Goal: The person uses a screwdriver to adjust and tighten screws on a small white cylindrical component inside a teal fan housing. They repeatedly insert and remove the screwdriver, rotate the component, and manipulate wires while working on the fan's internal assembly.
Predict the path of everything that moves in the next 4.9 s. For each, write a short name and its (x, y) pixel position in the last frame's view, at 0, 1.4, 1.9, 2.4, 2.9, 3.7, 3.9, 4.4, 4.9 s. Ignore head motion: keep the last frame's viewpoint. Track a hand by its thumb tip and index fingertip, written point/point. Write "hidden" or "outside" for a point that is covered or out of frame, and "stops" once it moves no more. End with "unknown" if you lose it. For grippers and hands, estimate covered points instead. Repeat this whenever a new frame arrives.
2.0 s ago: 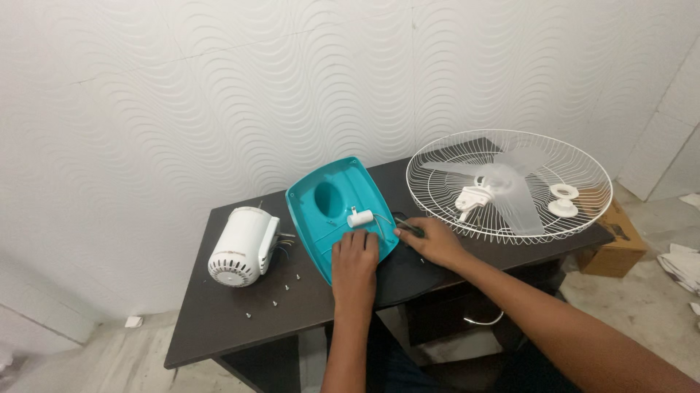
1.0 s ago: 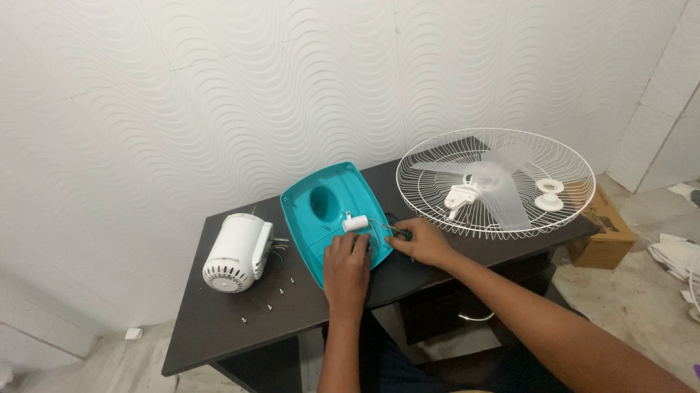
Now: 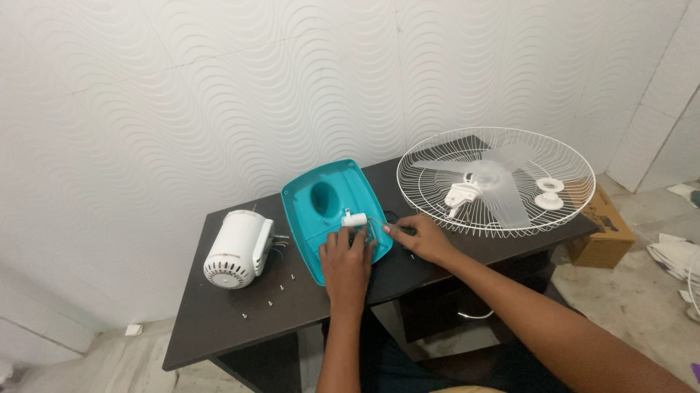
green-handled screwdriver: (394, 229) (397, 234) (388, 227) (382, 230) (382, 230) (378, 238) (377, 239) (374, 237) (375, 230)
left hand: (373, 244)/(363, 229) (364, 245)/(362, 231) (365, 245)/(360, 231) (368, 247)/(361, 230) (322, 254)/(278, 242) (354, 262)/(311, 239) stops
right hand: (388, 231)/(394, 240) (394, 249)/(393, 245) (379, 237)/(377, 230) (375, 240)/(376, 234) (373, 239)/(373, 235) (372, 243)/(368, 235) (374, 245)/(368, 236) (373, 245)/(369, 236) (371, 243)/(371, 225)

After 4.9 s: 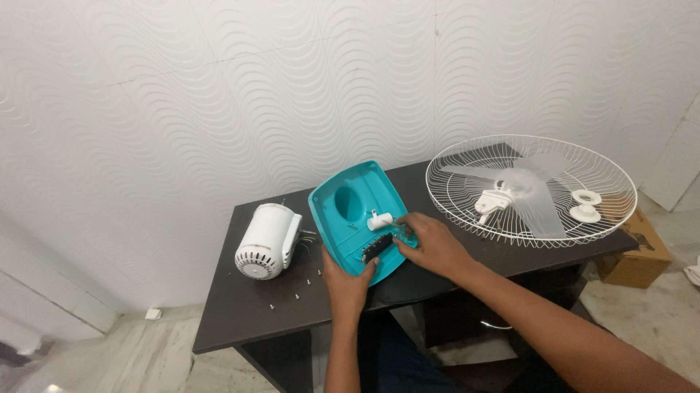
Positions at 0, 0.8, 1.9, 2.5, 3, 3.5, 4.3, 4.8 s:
green-handled screwdriver: (402, 229) (417, 236) (408, 239) (408, 241) (414, 239) (408, 239) stops
right hand: (398, 242)/(399, 225) (416, 243)/(414, 235) (407, 244)/(421, 241) (408, 244)/(418, 237) (410, 240)/(415, 237) (409, 243)/(417, 242) stops

